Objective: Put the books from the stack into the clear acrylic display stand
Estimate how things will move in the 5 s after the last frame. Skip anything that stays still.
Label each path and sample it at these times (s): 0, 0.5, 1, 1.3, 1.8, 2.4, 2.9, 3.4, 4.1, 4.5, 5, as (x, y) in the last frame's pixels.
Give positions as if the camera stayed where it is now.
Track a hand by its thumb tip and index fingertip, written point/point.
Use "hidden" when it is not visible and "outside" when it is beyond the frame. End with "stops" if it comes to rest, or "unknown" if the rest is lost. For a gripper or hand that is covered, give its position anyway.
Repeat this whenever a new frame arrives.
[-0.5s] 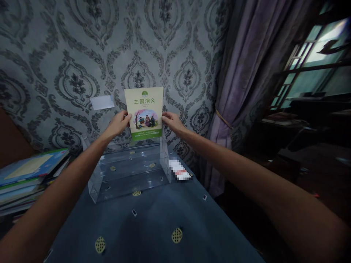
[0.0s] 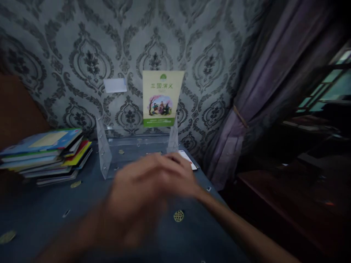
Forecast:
blue Andersen fairy tales book: (45, 140) (45, 140) (45, 141) (45, 142) (41, 158) (54, 202) (97, 229) (103, 228) (103, 227) (100, 227) (100, 226)
left hand: (163, 197)/(188, 185) (78, 212)/(99, 190) (67, 146)/(61, 143) (63, 147)/(61, 144) (39, 178)/(48, 163) (35, 226)/(56, 203) outside/(92, 231) (98, 213)/(103, 200) (94, 214)/(101, 203) outside/(132, 228) (125, 260)/(126, 235)
right hand: (170, 159)/(163, 157) (114, 213)/(108, 219) (113, 215)/(109, 220) (113, 215)/(110, 220) (103, 204)/(104, 204) (73, 200)/(80, 195) (120, 214)/(124, 206) (107, 220)/(100, 208) (126, 206)/(119, 200) (131, 189)/(126, 186) (129, 205)/(124, 197)

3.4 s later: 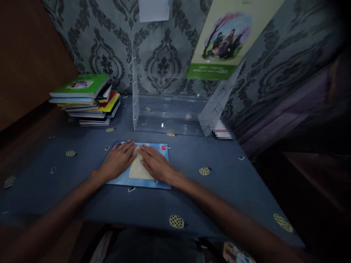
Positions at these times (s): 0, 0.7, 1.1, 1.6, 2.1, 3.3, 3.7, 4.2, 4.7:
blue Andersen fairy tales book: (139, 164) (140, 164) (139, 163) (138, 163) (137, 161) (148, 155) (155, 161) (153, 164) (152, 166)
left hand: (134, 154)/(137, 146) (132, 154)/(135, 148) (159, 194)/(164, 170) (159, 187)/(160, 173) (155, 179)/(158, 172) (137, 144)/(137, 155) (137, 125)/(137, 131) (138, 142)/(134, 135) (139, 145)/(141, 140)
right hand: (143, 160)/(136, 151) (159, 154)/(151, 148) (163, 142)/(157, 139) (161, 154)/(155, 147) (160, 154)/(155, 149) (170, 160)/(167, 154) (178, 152)/(172, 156) (166, 155)/(164, 152) (168, 153)/(170, 150)

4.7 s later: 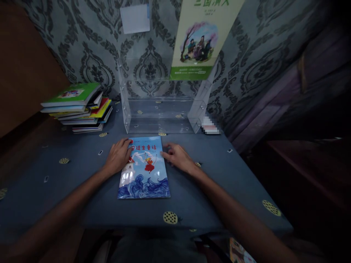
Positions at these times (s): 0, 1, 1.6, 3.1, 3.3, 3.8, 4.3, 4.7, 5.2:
blue Andersen fairy tales book: (144, 166) (144, 165) (144, 163) (144, 162) (144, 162) (142, 159) (139, 157) stops
left hand: (131, 147)/(133, 142) (154, 165)/(160, 157) (169, 200)/(173, 189) (167, 197)/(173, 188) (166, 196)/(172, 188) (162, 193)/(168, 188) (159, 188)/(163, 184) stops
right hand: (159, 152)/(161, 149) (159, 144)/(152, 139) (157, 147)/(153, 141) (159, 149)/(155, 140) (159, 149)/(156, 140) (157, 149)/(153, 141) (154, 146)/(152, 138) stops

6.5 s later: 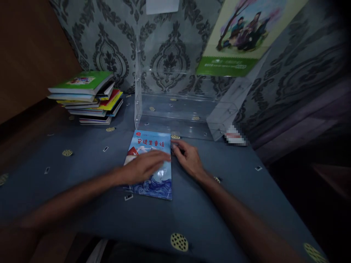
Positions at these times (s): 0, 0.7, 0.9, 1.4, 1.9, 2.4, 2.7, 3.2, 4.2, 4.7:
blue Andersen fairy tales book: (149, 161) (148, 162) (148, 163) (140, 171) (138, 175) (141, 175) (140, 176) (142, 173) (139, 172) (138, 163)
left hand: (161, 163)/(172, 161) (175, 184)/(177, 172) (175, 188)/(173, 177) (164, 205)/(164, 198) (154, 184)/(162, 171) (167, 166)/(173, 157) (168, 172)/(173, 164) (156, 174)/(165, 170) (158, 190)/(159, 171) (160, 172)/(159, 157)
right hand: (173, 146)/(168, 142) (173, 146)/(167, 140) (166, 148)/(163, 140) (164, 155)/(162, 145) (174, 157)/(166, 151) (179, 156)/(171, 146) (177, 157)/(168, 148) (171, 163)/(163, 158) (164, 171)/(153, 167) (165, 163)/(154, 157)

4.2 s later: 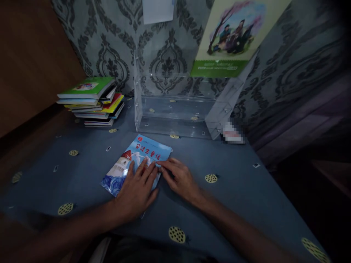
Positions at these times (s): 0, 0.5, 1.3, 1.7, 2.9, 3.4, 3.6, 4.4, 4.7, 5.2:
blue Andersen fairy tales book: (139, 169) (138, 161) (139, 160) (139, 160) (140, 160) (138, 162) (138, 172) (136, 151) (136, 148) (136, 146)
left hand: (157, 186)/(159, 169) (159, 169)/(158, 155) (165, 169)/(159, 153) (168, 168)/(161, 152) (160, 160)/(160, 151) (160, 168)/(161, 154) (158, 184)/(163, 167) (122, 171)/(152, 171) (121, 167)/(149, 167) (144, 165)/(151, 152)
right hand: (162, 168)/(152, 164) (163, 160)/(153, 155) (165, 153)/(158, 148) (165, 152)/(158, 146) (165, 164)/(157, 162) (173, 155)/(165, 151) (172, 155)/(166, 151) (167, 161)/(160, 157) (165, 162)/(159, 159) (166, 162)/(158, 160)

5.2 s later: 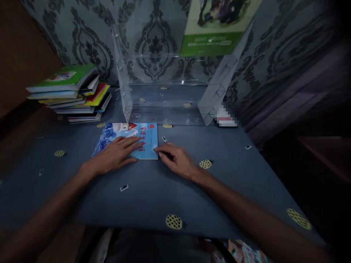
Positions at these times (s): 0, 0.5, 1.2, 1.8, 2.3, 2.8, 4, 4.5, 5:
blue Andersen fairy tales book: (127, 140) (127, 141) (133, 147) (138, 160) (140, 159) (142, 157) (141, 165) (130, 161) (133, 161)
left hand: (137, 159)/(144, 144) (134, 159)/(141, 149) (145, 151)/(145, 152) (154, 146)/(151, 151) (158, 151)/(154, 159) (143, 134)/(137, 135) (141, 135)/(141, 134) (140, 134)/(143, 132) (146, 139)/(147, 135)
right hand: (159, 153)/(151, 152) (158, 156)/(152, 156) (163, 146)/(166, 132) (174, 128)/(162, 137) (166, 135)/(165, 130) (175, 130)/(171, 128) (169, 138)/(169, 137) (159, 156)/(161, 151) (151, 153)/(149, 138)

